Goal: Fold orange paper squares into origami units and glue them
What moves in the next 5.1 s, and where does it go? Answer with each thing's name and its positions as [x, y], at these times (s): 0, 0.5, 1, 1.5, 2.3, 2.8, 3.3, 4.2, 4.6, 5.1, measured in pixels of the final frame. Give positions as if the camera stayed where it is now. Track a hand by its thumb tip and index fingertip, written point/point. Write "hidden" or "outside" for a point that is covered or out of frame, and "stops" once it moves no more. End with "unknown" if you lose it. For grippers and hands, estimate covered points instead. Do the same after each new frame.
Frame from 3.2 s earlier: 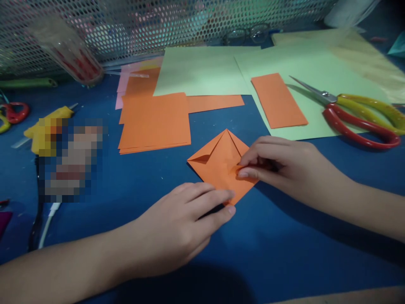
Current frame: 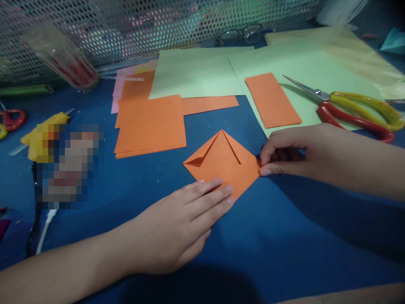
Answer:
folded orange origami paper: [223, 166] [223, 166] [223, 165] [223, 164] [227, 167] [232, 173] [233, 175] [228, 167] stops
left hand: [209, 224]/[233, 204] [207, 223]/[234, 205] [211, 223]/[234, 206] [210, 221]/[234, 206] [201, 227]/[238, 207] [201, 232]/[235, 218] [200, 230]/[234, 219] [198, 226]/[236, 212] [200, 223]/[237, 214] [199, 221]/[237, 214]
right hand: [259, 169]/[265, 168] [285, 174]/[249, 178] [290, 209]/[251, 182] [281, 218]/[248, 188] [268, 165]/[251, 166] [278, 167]/[258, 169] [280, 163]/[256, 165] [269, 163]/[260, 170] [276, 167]/[264, 176] [299, 208]/[269, 198]

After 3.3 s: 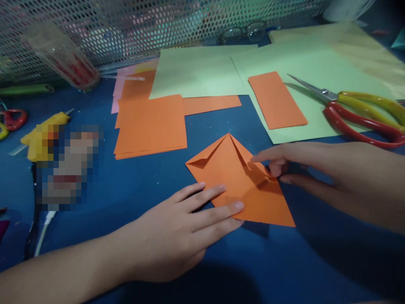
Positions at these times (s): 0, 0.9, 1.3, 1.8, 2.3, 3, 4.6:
folded orange origami paper: [235, 178] [230, 171] [229, 170] [230, 170] [229, 170] [230, 171] [203, 189]
left hand: [200, 236]/[236, 225] [199, 231]/[238, 218] [201, 229]/[239, 220] [200, 227]/[239, 220] [202, 231]/[239, 221] [206, 226]/[238, 208] unknown
right hand: [286, 167]/[259, 168] [274, 167]/[263, 173] [281, 171]/[267, 180] [305, 215]/[272, 203] [297, 206]/[282, 212] [284, 215]/[249, 215] [257, 182]/[244, 191]

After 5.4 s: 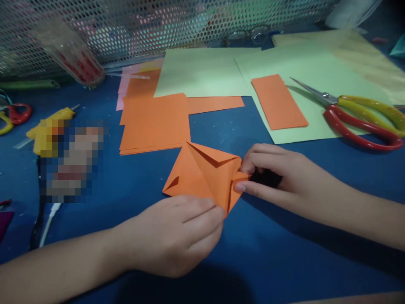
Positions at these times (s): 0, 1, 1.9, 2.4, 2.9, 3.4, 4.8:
folded orange origami paper: [204, 180] [203, 179] [203, 178] [203, 179] [208, 178] [209, 180] [215, 181]
left hand: [221, 231]/[222, 229] [221, 243]/[223, 236] [218, 253]/[220, 239] [219, 255]/[219, 241] [229, 255]/[238, 248] [224, 248]/[229, 241] [208, 198]/[207, 165]
right hand: [236, 181]/[249, 185] [236, 175]/[251, 184] [259, 209]/[234, 208] [257, 191]/[235, 191] [254, 180]/[240, 189] [241, 183]/[235, 183] [244, 207]/[239, 185]

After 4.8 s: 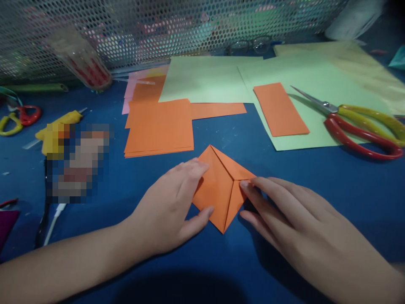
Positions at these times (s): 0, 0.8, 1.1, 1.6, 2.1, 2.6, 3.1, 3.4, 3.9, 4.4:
folded orange origami paper: [219, 186] [218, 188] [215, 197] [196, 195] [232, 247] [233, 229] [233, 226] [232, 227] [232, 228] [226, 212]
left hand: [211, 203]/[212, 170] [210, 209]/[206, 176] [209, 204]/[198, 206] [219, 228]/[230, 227] [213, 231]/[240, 239] [216, 219]/[222, 218] [211, 209]/[217, 197] [211, 207]/[215, 197] [210, 210]/[213, 196] [205, 194]/[212, 182]
right hand: [247, 212]/[242, 191] [231, 233]/[225, 191] [237, 228]/[219, 206] [235, 268]/[220, 220] [251, 213]/[229, 209] [249, 179]/[229, 177] [256, 184]/[224, 181] [256, 185]/[229, 185] [259, 185]/[229, 186] [252, 173]/[223, 171]

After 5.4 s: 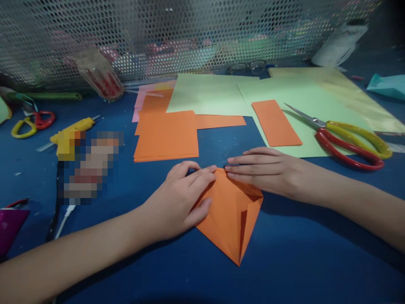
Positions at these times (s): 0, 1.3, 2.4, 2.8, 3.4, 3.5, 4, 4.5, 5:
left hand: [207, 195]/[217, 182] [211, 194]/[218, 178] [211, 196]/[215, 182] [209, 196]/[217, 183] [210, 196]/[223, 181] [208, 196]/[223, 182] [201, 204]/[224, 189] [203, 226]/[218, 204] [199, 244]/[215, 220]
right hand: [253, 180]/[225, 177] [252, 180]/[226, 181] [240, 181]/[250, 181] [240, 190]/[236, 187] [248, 202]/[233, 197] [251, 211]/[241, 202] [255, 215]/[245, 216] [258, 234]/[246, 216] [259, 246]/[243, 209]

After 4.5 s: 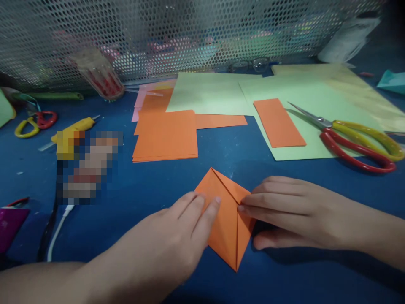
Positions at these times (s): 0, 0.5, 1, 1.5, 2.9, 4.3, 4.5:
folded orange origami paper: [225, 216] [222, 219] [223, 218] [223, 219] [219, 195] [215, 190] [226, 189]
left hand: [199, 230]/[216, 207] [194, 249]/[212, 224] [188, 232]/[196, 227] [188, 234]/[190, 238] [190, 206]/[190, 206] [190, 208]/[200, 213] [197, 193]/[215, 196]
right hand: [256, 241]/[244, 220] [256, 253]/[241, 213] [253, 218]/[237, 211] [257, 211]/[247, 212] [241, 199]/[258, 200] [250, 201]/[228, 188] [267, 190]/[243, 183]

